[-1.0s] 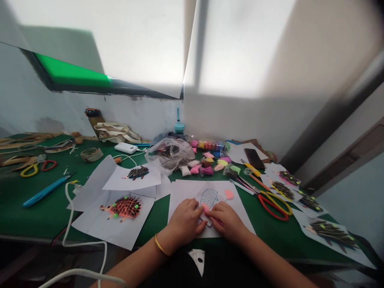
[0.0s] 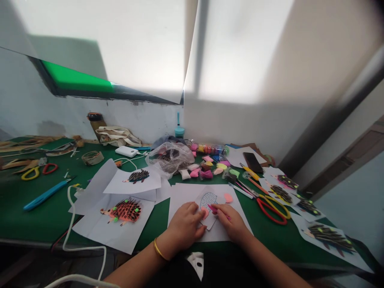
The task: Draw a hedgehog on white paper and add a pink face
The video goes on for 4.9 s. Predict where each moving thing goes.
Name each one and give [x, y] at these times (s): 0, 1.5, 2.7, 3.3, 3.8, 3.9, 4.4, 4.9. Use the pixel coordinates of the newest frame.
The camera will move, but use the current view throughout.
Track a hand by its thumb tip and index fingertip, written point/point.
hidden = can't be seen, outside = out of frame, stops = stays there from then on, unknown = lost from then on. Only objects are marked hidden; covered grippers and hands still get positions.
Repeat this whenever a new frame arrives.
right hand: [218, 211]/[211, 206] [213, 211]/[210, 210] [216, 218]/[214, 220] [213, 215]/[210, 215] [212, 212]/[208, 212] stops

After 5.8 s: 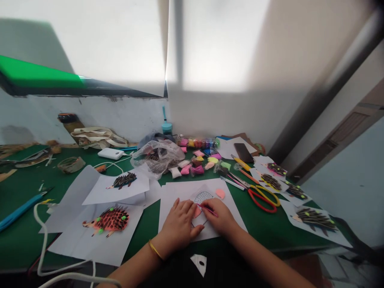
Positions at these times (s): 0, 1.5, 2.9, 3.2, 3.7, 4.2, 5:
pink sculpting tool: [208, 210] [212, 216] [210, 215] [208, 214] [205, 210] [207, 213] [213, 216]
right hand: [204, 209]/[201, 209] [209, 215]/[206, 216] [206, 214]/[203, 214] [206, 212]/[202, 212] [204, 210]/[200, 210] [206, 212]/[202, 213] [208, 214]/[206, 215]

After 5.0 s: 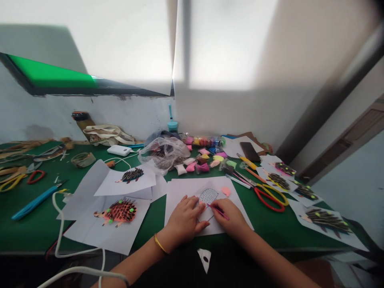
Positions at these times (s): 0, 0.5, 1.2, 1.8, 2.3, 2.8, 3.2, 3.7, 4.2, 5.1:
pink sculpting tool: [218, 211] [216, 210] [213, 220] [217, 211] [212, 216] [216, 213] [214, 222] [218, 219] [220, 219] [216, 211]
right hand: [213, 209]/[211, 210] [212, 210]/[209, 208] [208, 215]/[203, 212] [213, 208]/[206, 203] [207, 214]/[200, 210] [211, 209]/[204, 204] [208, 218]/[202, 213] [213, 214]/[205, 208] [214, 215]/[207, 209] [212, 211]/[206, 209]

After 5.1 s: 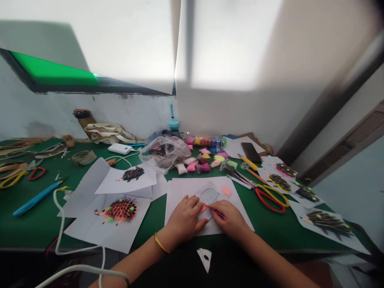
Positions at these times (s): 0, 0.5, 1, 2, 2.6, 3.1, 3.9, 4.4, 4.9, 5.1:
pink sculpting tool: [216, 211] [220, 213] [221, 212] [209, 213] [206, 210] [209, 211] [221, 210] [225, 209] [233, 192] [223, 196]
white paper with hedgehog sketch and pink face: [208, 198] [208, 199] [210, 201] [209, 201] [210, 201] [210, 201] [211, 206] [212, 213] stops
left hand: [206, 222]/[205, 206] [205, 221]/[204, 202] [201, 216]/[200, 200] [202, 217]/[201, 202] [202, 217]/[200, 202] [202, 217]/[200, 202] [199, 214]/[202, 201] [198, 212]/[198, 202] [191, 204]/[197, 191] [196, 208]/[197, 194]
right hand: [213, 211]/[206, 209] [218, 213]/[211, 209] [217, 209]/[209, 203] [211, 216]/[202, 212] [211, 218]/[203, 213] [213, 218]/[205, 213] [221, 210]/[211, 202] [222, 210]/[214, 201] [227, 191]/[223, 186] [221, 196]/[216, 192]

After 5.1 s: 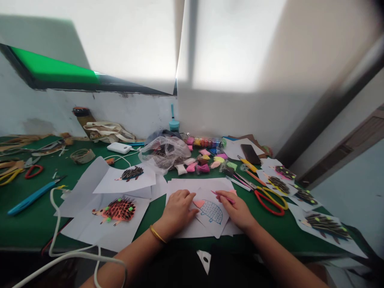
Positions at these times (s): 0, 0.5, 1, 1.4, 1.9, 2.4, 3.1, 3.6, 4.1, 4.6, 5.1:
pink sculpting tool: [223, 198] [218, 203] [221, 210] [220, 210] [222, 201] [218, 203] [217, 206] [218, 206] [219, 210] [220, 213] [219, 216]
white paper with hedgehog sketch and pink face: [209, 212] [211, 214] [210, 215] [208, 216] [206, 217] stops
left hand: [195, 209]/[196, 195] [193, 208]/[198, 194] [201, 223]/[201, 209] [207, 230]/[201, 205] [201, 225]/[206, 199] [196, 220]/[208, 210] stops
right hand: [221, 197]/[216, 193] [216, 203]/[211, 199] [217, 209]/[211, 202] [217, 211]/[211, 205] [218, 201]/[215, 199] [215, 202]/[211, 200] [214, 205]/[210, 204] [215, 206]/[211, 206] [216, 209]/[212, 210] [216, 212]/[213, 212] [214, 214]/[212, 213]

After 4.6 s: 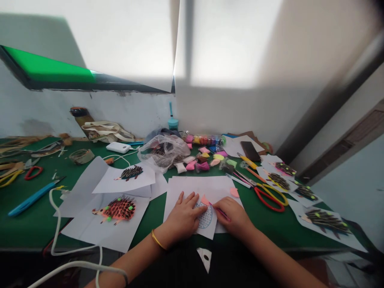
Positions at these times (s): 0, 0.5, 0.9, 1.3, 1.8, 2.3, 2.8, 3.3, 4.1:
pink sculpting tool: [220, 211] [219, 213] [220, 211] [213, 210] [212, 210] [213, 210] [219, 212] [218, 212] [212, 219]

